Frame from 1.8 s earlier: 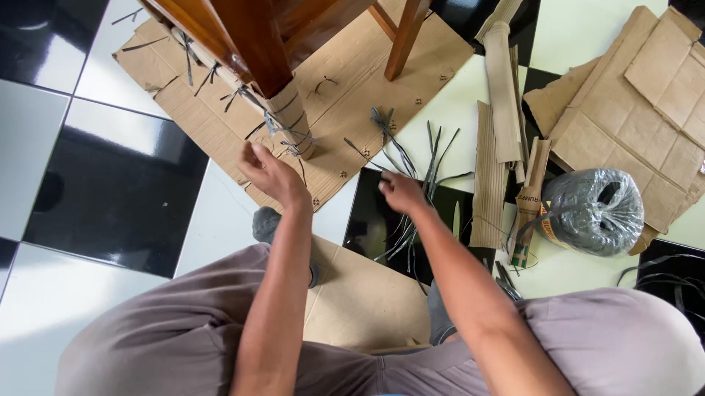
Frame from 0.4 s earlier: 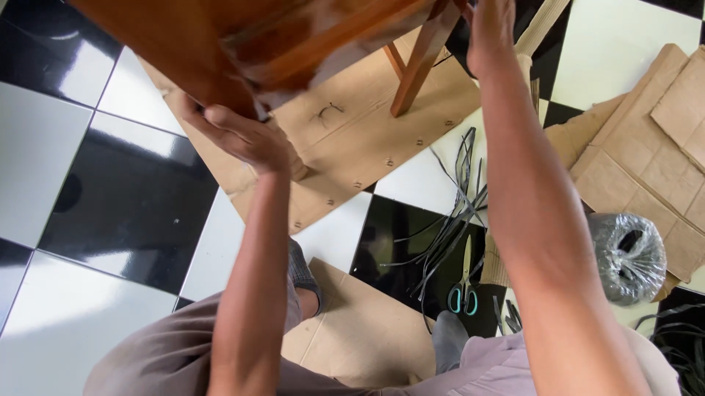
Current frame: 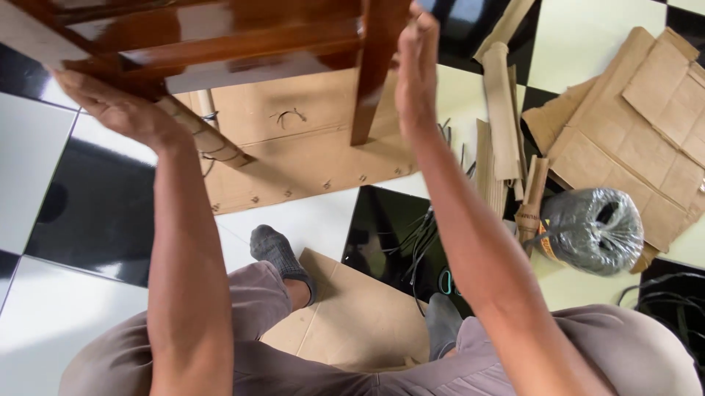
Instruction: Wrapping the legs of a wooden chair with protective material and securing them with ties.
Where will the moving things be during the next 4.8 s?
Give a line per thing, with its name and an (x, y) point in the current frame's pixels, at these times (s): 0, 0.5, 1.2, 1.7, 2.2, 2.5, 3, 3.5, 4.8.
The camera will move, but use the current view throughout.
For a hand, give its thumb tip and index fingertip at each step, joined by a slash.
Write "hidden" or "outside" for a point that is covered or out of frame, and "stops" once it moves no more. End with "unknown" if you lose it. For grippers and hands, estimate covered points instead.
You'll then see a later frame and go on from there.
wooden chair: (248, 38) (277, 49) (283, 69) (276, 70) stops
large flat cardboard sheet with printed symbols: (292, 143) (299, 156) (285, 152) stops
corrugated cardboard strip: (488, 181) (488, 181) (488, 181) (487, 174) (517, 143) (496, 105) (357, 177) (331, 165) (331, 160)
left hand: (87, 91)/(57, 62) (110, 76)/(96, 60) (271, 128)/(243, 113) (366, 205)/(368, 201) (398, 204)/(404, 198) (428, 190)/(415, 166) (359, 186)/(357, 177) (350, 178)/(316, 151) (361, 158)/(332, 142)
right hand: (413, 36)/(409, 9) (386, 115)/(394, 81) (389, 140)/(389, 119) (472, 202)/(484, 199) (508, 187)/(501, 190) (466, 172)/(460, 167) (370, 181)/(368, 166) (344, 184)/(346, 153) (400, 130)/(401, 119)

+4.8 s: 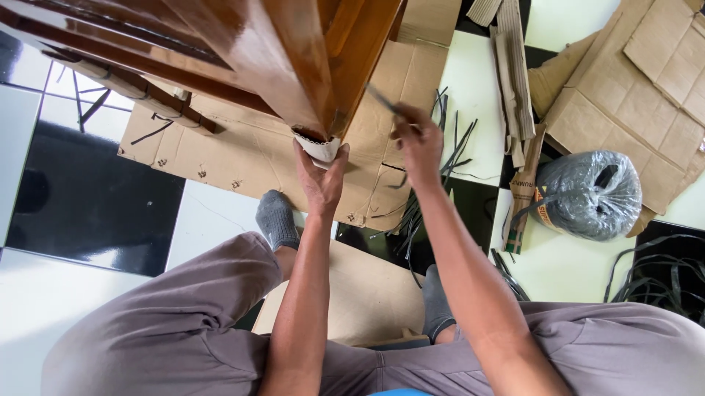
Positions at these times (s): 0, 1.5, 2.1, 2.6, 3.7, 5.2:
corrugated cardboard strip: (319, 152) (309, 149) (307, 155) stops
black plastic tie strip: (388, 105) (285, 176) (305, 183) (315, 180) (322, 157) (318, 154)
left hand: (353, 147)/(321, 131) (306, 154)/(303, 146) (327, 161)/(322, 158) (332, 176)/(328, 174) (334, 165)/(331, 159) (279, 154)/(319, 157)
right hand: (395, 116)/(396, 105) (314, 147)/(331, 117) (339, 156)/(336, 166) (335, 199)/(331, 201) (330, 165)/(331, 178) (327, 165)/(329, 178)

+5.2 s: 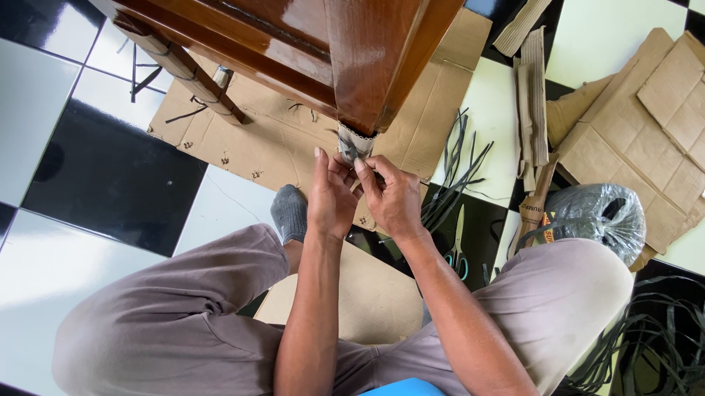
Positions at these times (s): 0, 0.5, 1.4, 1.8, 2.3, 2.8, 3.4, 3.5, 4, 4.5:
left hand: (314, 148)/(351, 155) (356, 169)/(363, 165) (300, 142)/(315, 154) (295, 126)/(303, 144) (336, 175)/(339, 190) (380, 181)/(380, 198) (352, 173)/(352, 170) (356, 173)/(356, 171) (351, 169)/(357, 168) (357, 153)/(359, 156)
right hand: (360, 163)/(359, 176) (365, 168)/(364, 178) (380, 150)/(376, 154) (389, 149)/(385, 156) (369, 173)/(373, 176) (372, 162)/(366, 177) (371, 169)/(369, 163) (373, 169)/(371, 164) (372, 163)/(363, 158) (368, 158)/(364, 158)

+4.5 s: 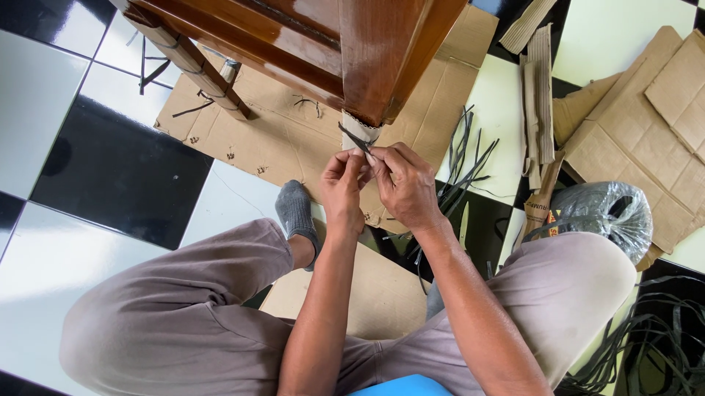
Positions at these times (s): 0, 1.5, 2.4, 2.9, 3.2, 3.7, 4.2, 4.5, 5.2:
black plastic tie strip: hidden hidden hidden hidden (444, 206) (419, 173) (406, 163) (382, 158) (398, 155)
left hand: (360, 151)/(362, 154) (355, 152)/(358, 154) (345, 135)/(348, 136) (368, 170)/(367, 173) (395, 203)/(392, 203) (413, 189)/(417, 185) (397, 186)/(397, 186) (381, 167)/(384, 173) (393, 179)/(393, 185)
right hand: (371, 156)/(366, 156) (375, 159)/(371, 156) (387, 175)/(388, 180) (426, 203)/(425, 200) (442, 216)/(444, 210) (417, 198)/(418, 191) (398, 205)/(396, 204) (364, 279)/(369, 282) (397, 166)/(394, 162)

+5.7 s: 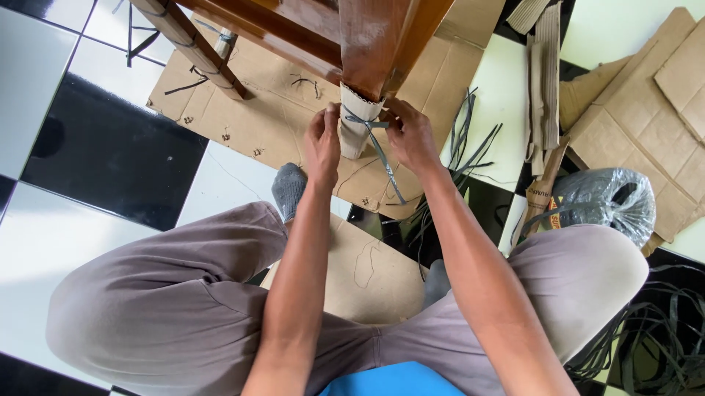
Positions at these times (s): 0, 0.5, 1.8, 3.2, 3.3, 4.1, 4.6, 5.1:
black plastic tie strip: (383, 110) (307, 123) (346, 142) (351, 132) (351, 134) (361, 138) stops
left hand: (333, 103)/(340, 108) (323, 119)/(322, 117) (351, 145)/(350, 148) (354, 141)/(356, 141) (353, 142)/(353, 141) (361, 145)/(359, 147) (369, 144)/(367, 144) (369, 141)/(366, 137)
right hand: (386, 118)/(379, 108) (388, 127)/(379, 125) (385, 142)/(383, 143) (361, 135)/(369, 135) (366, 133)/(369, 133) (377, 156)/(369, 165) (369, 167)/(364, 174) (366, 152)/(372, 146)

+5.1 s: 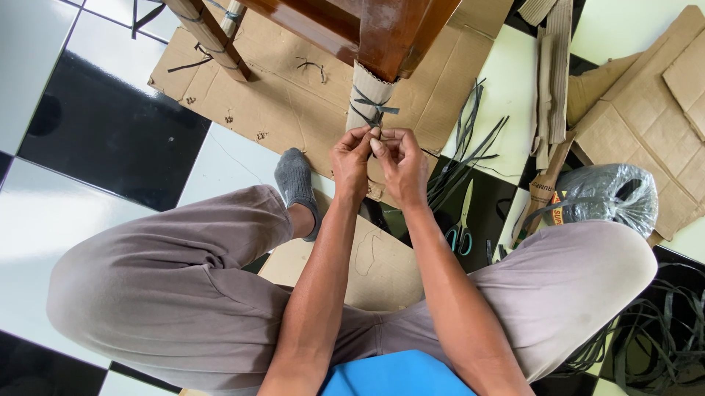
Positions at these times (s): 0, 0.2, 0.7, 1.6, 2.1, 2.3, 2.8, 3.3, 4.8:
left hand: (377, 130)/(374, 127) (376, 131)/(372, 126) (372, 141)/(370, 125) (358, 129)/(364, 122) (362, 124)/(363, 127) (361, 125)/(363, 126) (367, 133)/(365, 115) (355, 127)/(349, 140) (337, 117)/(339, 142)
right hand: (374, 141)/(380, 135) (378, 145)/(381, 133) (394, 137)/(378, 129) (377, 130)/(374, 128) (376, 126)/(375, 131) (374, 128)/(377, 129) (372, 131)/(366, 127) (378, 135)/(376, 126) (392, 133)/(388, 123)

